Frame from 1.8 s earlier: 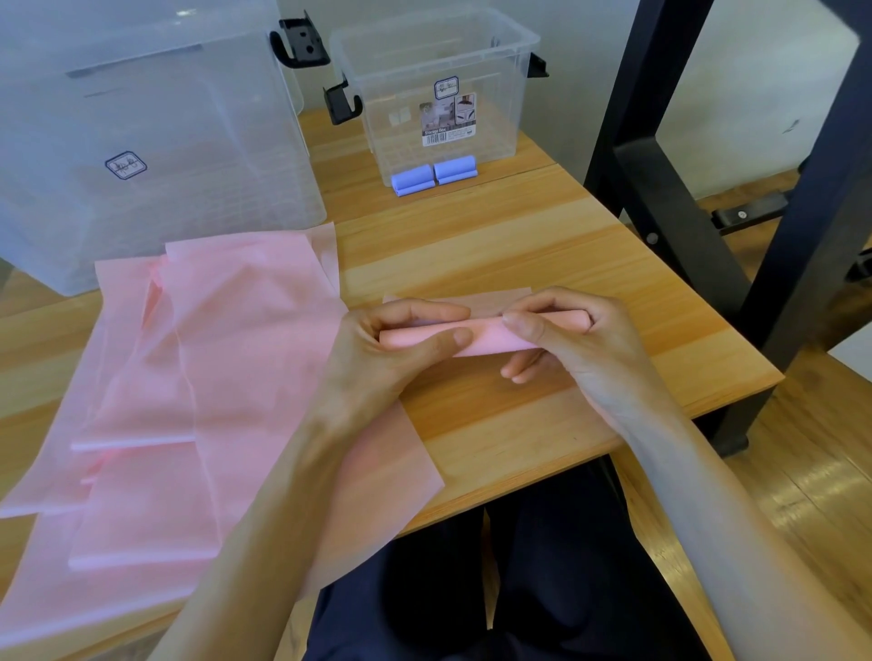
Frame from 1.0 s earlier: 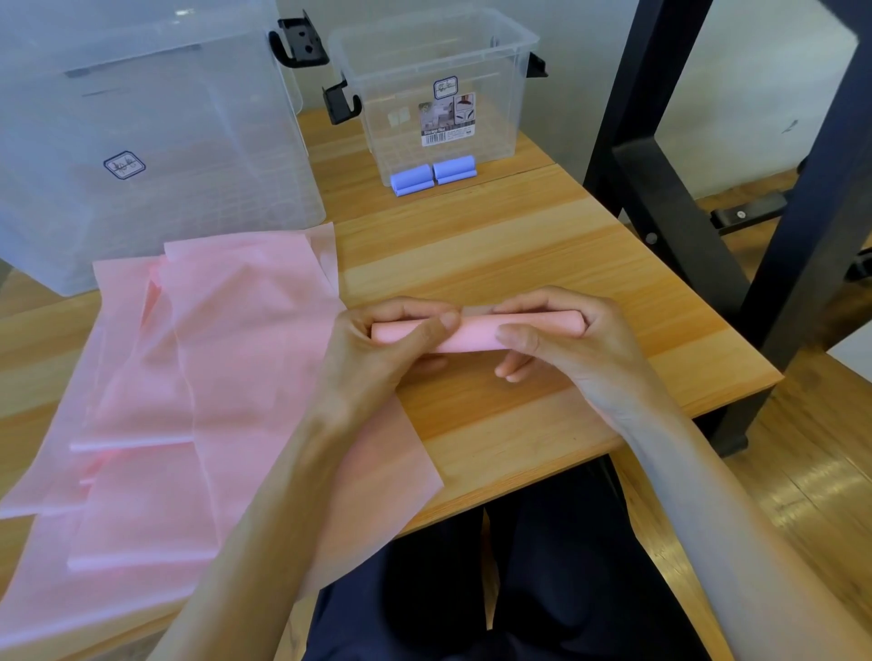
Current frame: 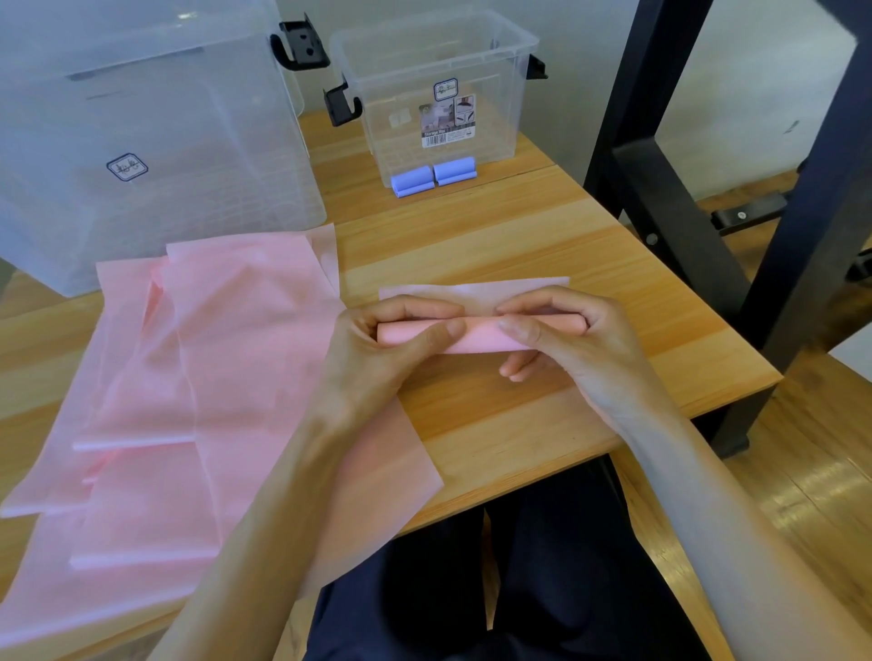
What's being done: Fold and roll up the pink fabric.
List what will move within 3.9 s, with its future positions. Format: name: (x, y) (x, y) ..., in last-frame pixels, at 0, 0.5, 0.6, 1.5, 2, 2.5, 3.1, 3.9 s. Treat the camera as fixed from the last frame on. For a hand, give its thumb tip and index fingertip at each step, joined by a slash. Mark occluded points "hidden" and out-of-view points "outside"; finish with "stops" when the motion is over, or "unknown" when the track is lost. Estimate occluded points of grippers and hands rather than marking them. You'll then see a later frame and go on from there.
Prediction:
pink fabric strip: (482, 333) (476, 333) (481, 327) (492, 273) (578, 202) (574, 192) (576, 195) (588, 185)
left hand: (457, 325)/(458, 315) (451, 315)/(449, 295) (460, 324)/(445, 265) (459, 240)/(453, 239) (554, 174)/(533, 172) (549, 177)/(527, 175) (559, 179)/(525, 168) (528, 181)/(498, 164)
right hand: (506, 328)/(496, 315) (500, 339)/(492, 314) (508, 323)/(497, 291) (526, 334)/(524, 296) (592, 245)/(598, 225) (578, 246)/(579, 219) (584, 247)/(582, 213) (597, 232)/(604, 205)

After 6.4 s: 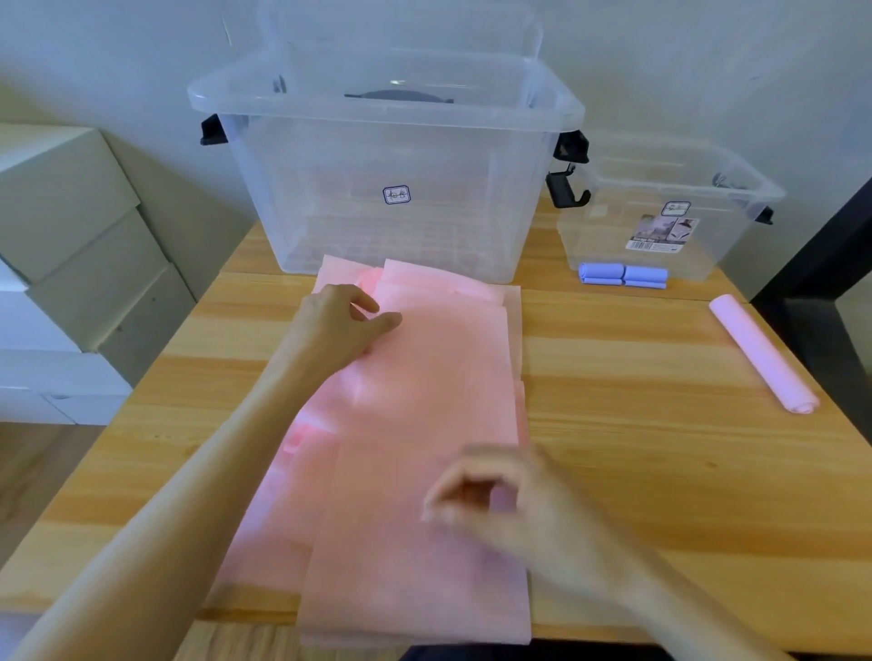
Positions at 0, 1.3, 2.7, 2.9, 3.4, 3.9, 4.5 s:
pink fabric strip: (425, 443) (432, 447) (402, 473) (390, 468) (387, 455) (386, 466) (395, 447)
left hand: (395, 310)/(377, 311) (364, 314)/(349, 341) (385, 341)/(388, 344) (388, 327)/(386, 324) (395, 306)/(398, 298) stops
right hand: (430, 507)/(425, 514) (497, 371)/(484, 370) (507, 375)/(498, 382) (495, 348)/(501, 357) (484, 325)/(484, 324) (491, 328)/(483, 318) (488, 327)/(488, 311)

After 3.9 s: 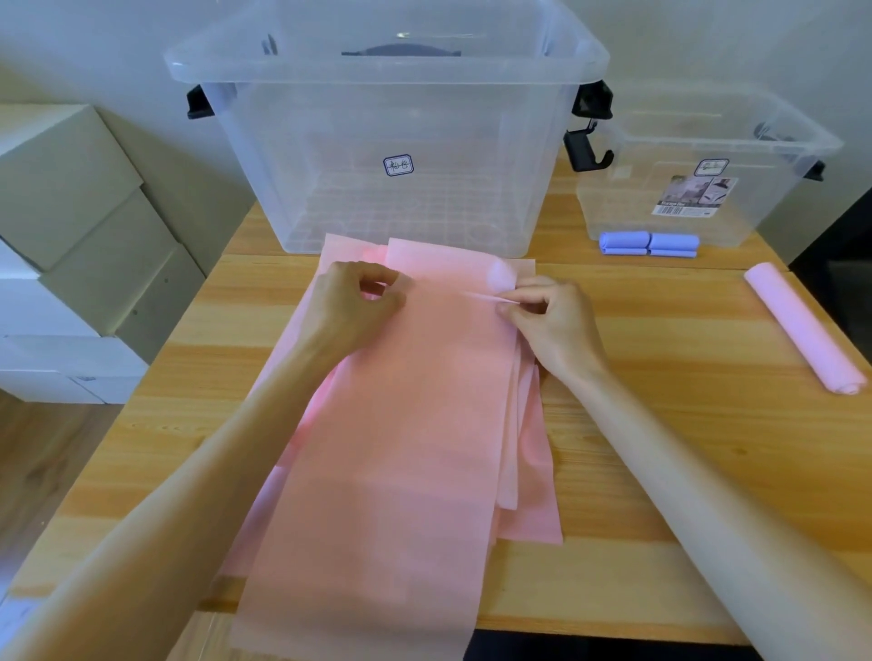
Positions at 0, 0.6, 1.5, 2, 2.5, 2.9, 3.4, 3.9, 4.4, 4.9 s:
pink fabric strip: (398, 450) (405, 431) (407, 490) (420, 545) (440, 631) (427, 513) (423, 508) (415, 503) (425, 513) (509, 569)
left hand: (398, 290)/(400, 276) (399, 292)/(400, 273) (362, 344)/(373, 294) unknown
right hand: (503, 307)/(495, 296) (499, 308)/(498, 292) (555, 365)/(537, 336) unknown

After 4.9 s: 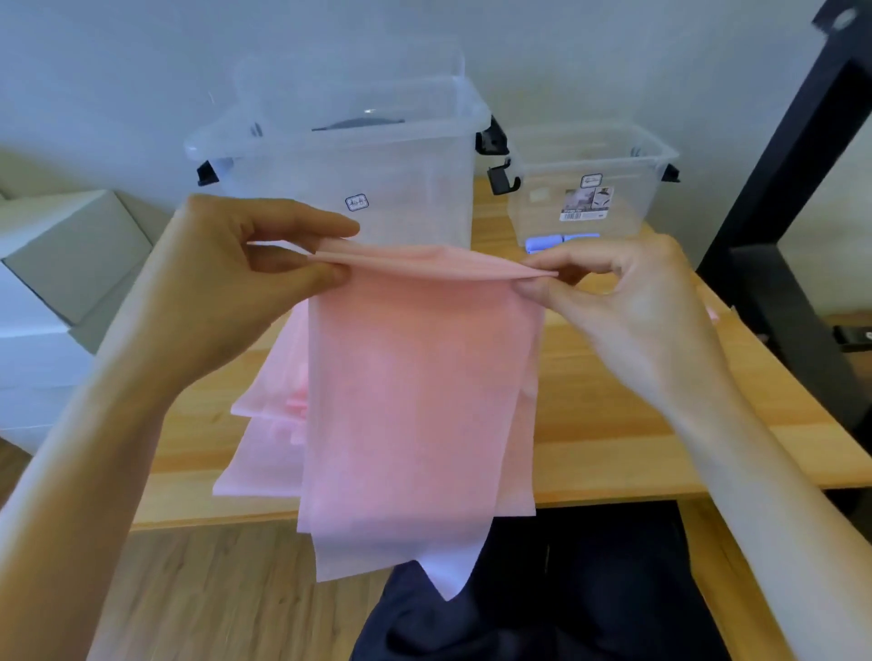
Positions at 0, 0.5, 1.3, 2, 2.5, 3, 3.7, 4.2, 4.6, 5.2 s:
pink fabric strip: (416, 395) (570, 326) (576, 414) (573, 369) (566, 356) (577, 323) (579, 328) stops
left hand: (345, 264)/(363, 226) (452, 140)/(442, 128) (507, 295)/(502, 295) (505, 253)/(512, 233) (535, 302)/(529, 272) (571, 396)/(580, 367) (557, 426)/(544, 441) (546, 441)/(538, 446) (541, 435)/(565, 440) (562, 442)/(566, 443)
right hand: (515, 282)/(509, 272) (778, 118)/(774, 133) (593, 286)/(617, 307) (605, 248)/(610, 249) (572, 289)/(570, 279) (624, 395)/(611, 399) (622, 432)/(625, 446) (618, 440)/(634, 447) (638, 439)/(639, 438) (622, 446)/(622, 447)

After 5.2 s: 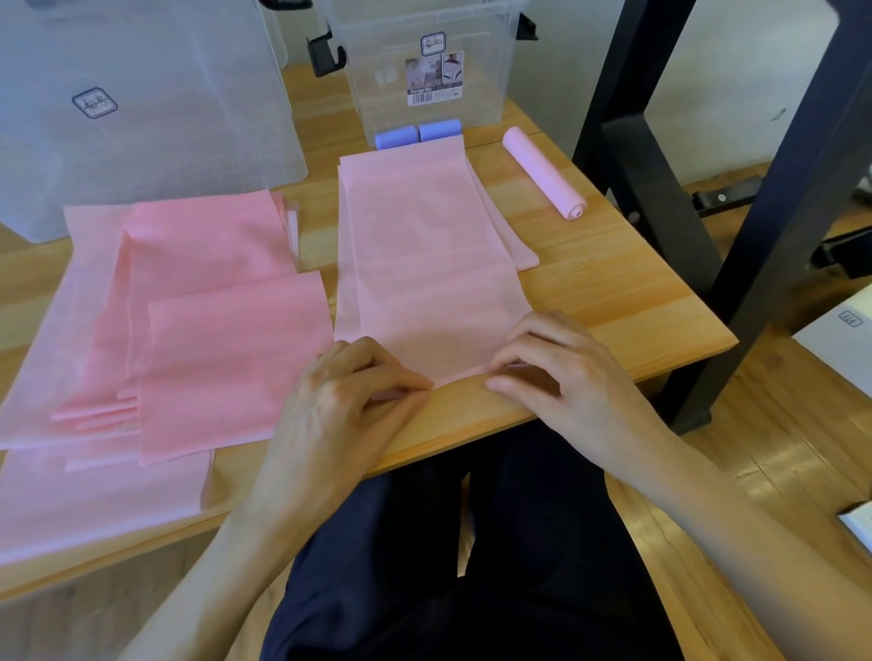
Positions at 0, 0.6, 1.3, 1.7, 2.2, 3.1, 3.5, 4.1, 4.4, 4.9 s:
left hand: (423, 388)/(431, 386) (414, 383)/(419, 395) (409, 390)/(419, 388) (408, 378)/(413, 392) (401, 382)/(400, 387) (401, 395)/(402, 395) (393, 387)/(401, 390) (397, 389)/(405, 394) (387, 389)/(400, 393) (390, 383)/(398, 386)
right hand: (488, 376)/(493, 375) (484, 362)/(489, 374) (495, 376)/(500, 368) (487, 371)/(498, 380) (492, 378)/(507, 372) (508, 376)/(513, 372) (502, 366)/(517, 366) (510, 365)/(522, 366) (515, 370)/(522, 364) (515, 361)/(521, 359)

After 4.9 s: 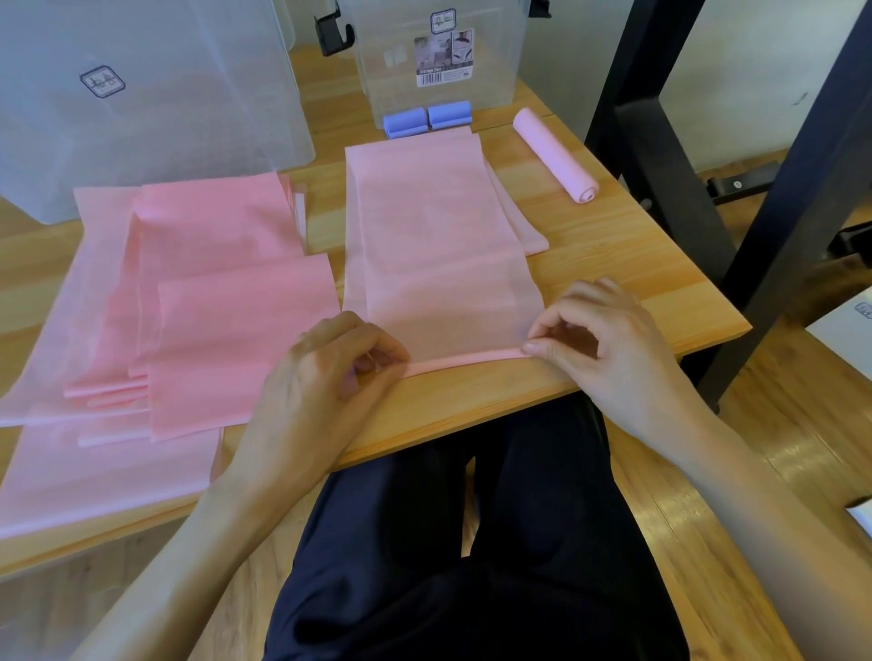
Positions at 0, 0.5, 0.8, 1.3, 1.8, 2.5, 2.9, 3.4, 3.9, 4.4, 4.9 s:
pink fabric strip: (433, 245) (433, 242) (434, 238) (432, 233) (433, 238) (431, 232) (431, 228) stops
left hand: (397, 364)/(404, 367) (390, 352)/(395, 352) (397, 356)/(400, 358) (393, 343)/(400, 342) (399, 347)/(402, 351) (388, 340)/(387, 334) (384, 330)/(384, 328) (388, 317)/(388, 317) (394, 310)/(390, 311) (392, 301)/(390, 308) (391, 292)/(391, 289)
right hand: (522, 343)/(529, 342) (519, 334)/(528, 334) (522, 326)/(526, 321) (517, 322)/(516, 319) (520, 331)/(525, 331) (519, 315)/(519, 307) (523, 305)/(520, 301) (519, 298)/(518, 298) (509, 300)/(513, 292) (507, 298)/(510, 291) (508, 282)/(511, 284)

